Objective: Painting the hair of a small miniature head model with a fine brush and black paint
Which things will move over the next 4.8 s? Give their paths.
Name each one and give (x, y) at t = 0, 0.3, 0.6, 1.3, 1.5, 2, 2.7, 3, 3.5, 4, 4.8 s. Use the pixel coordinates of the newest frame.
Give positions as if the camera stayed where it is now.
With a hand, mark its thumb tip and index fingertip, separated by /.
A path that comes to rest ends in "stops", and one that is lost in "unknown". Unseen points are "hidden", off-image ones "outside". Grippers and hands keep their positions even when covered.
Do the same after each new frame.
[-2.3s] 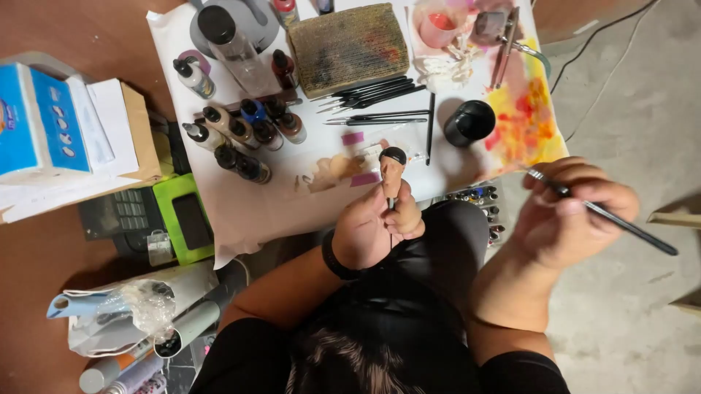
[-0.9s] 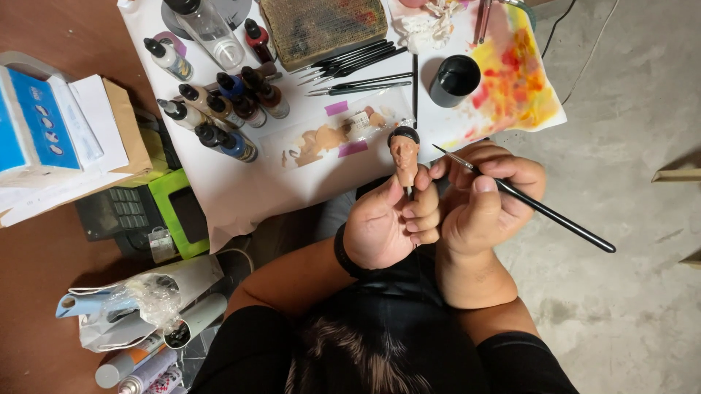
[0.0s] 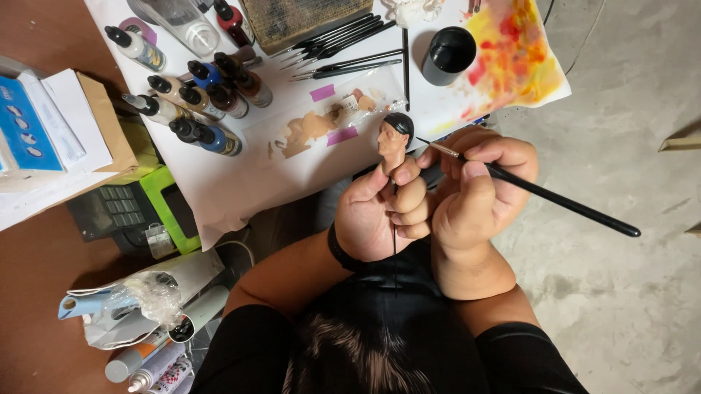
fine black-handled paintbrush: (529, 186) (526, 168) (525, 160) (520, 155) (521, 154) (520, 153) (520, 156) (521, 153) (521, 157) stops
right hand: (471, 161)/(477, 158) (469, 148)/(474, 145) (467, 145)/(474, 139) (460, 139)/(468, 136) (461, 138)/(469, 135) (461, 138)/(469, 135) (461, 139)/(470, 136) (461, 137)/(468, 134) (465, 138)/(474, 135) stops

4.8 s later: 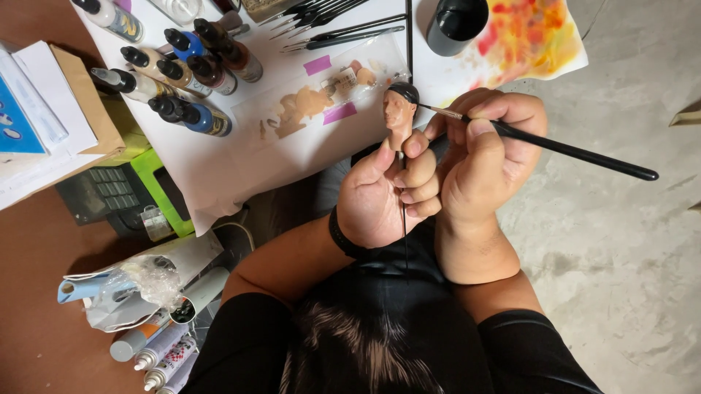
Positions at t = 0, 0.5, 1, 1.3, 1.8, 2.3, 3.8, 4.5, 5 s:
miniature head model on a thin rod: (399, 112) (400, 110) (400, 112) (400, 113) (397, 115) (396, 115) (406, 134) (408, 130) (404, 123)
fine black-handled paintbrush: (539, 140) (540, 136) (540, 138) (540, 140) (537, 147) (533, 147) (544, 231) (543, 227) (533, 209)
left hand: (389, 142)/(409, 149) (389, 141)/(409, 148) (390, 142)/(410, 149) (390, 143)/(410, 150) (387, 145)/(405, 154) (387, 146)/(404, 153) (389, 160)/(404, 177) (391, 157)/(407, 172) (393, 151)/(406, 165)
right hand: (476, 118)/(483, 113) (473, 116)/(481, 113) (474, 117)/(483, 114) (472, 118)/(479, 116) (472, 121)/(479, 119) (467, 121)/(473, 122) (492, 195)/(491, 186) (485, 188)/(483, 180) (472, 162)/(471, 162)

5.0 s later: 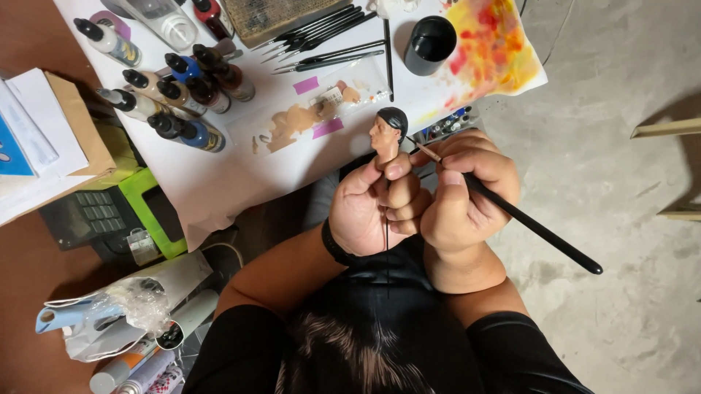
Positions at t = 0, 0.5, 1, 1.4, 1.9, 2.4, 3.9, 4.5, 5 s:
fine black-handled paintbrush: (504, 204) (497, 203) (496, 202) (496, 200) (495, 199) (495, 199) (506, 216) (487, 218) (487, 217)
right hand: (448, 165)/(448, 165) (441, 161)/(441, 162) (443, 162)/(442, 163) (438, 159)/(437, 160) (442, 159)/(439, 160) (439, 159)/(437, 159) (458, 191)/(456, 182) (439, 184)/(436, 179) (437, 181)/(434, 176)

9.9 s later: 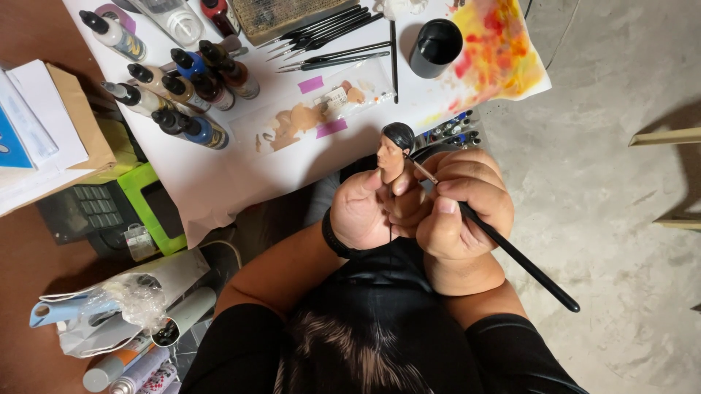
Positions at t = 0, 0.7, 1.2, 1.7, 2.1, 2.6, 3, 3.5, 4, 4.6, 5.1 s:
right hand: (442, 196)/(440, 190) (440, 191)/(439, 188) (441, 195)/(439, 191) (442, 194)/(438, 191) (443, 194)/(439, 191) (442, 196)/(440, 190) (442, 195)/(440, 192) (445, 195)/(444, 192) (447, 191)/(446, 188) (449, 192)/(445, 187) (440, 206)/(436, 205)

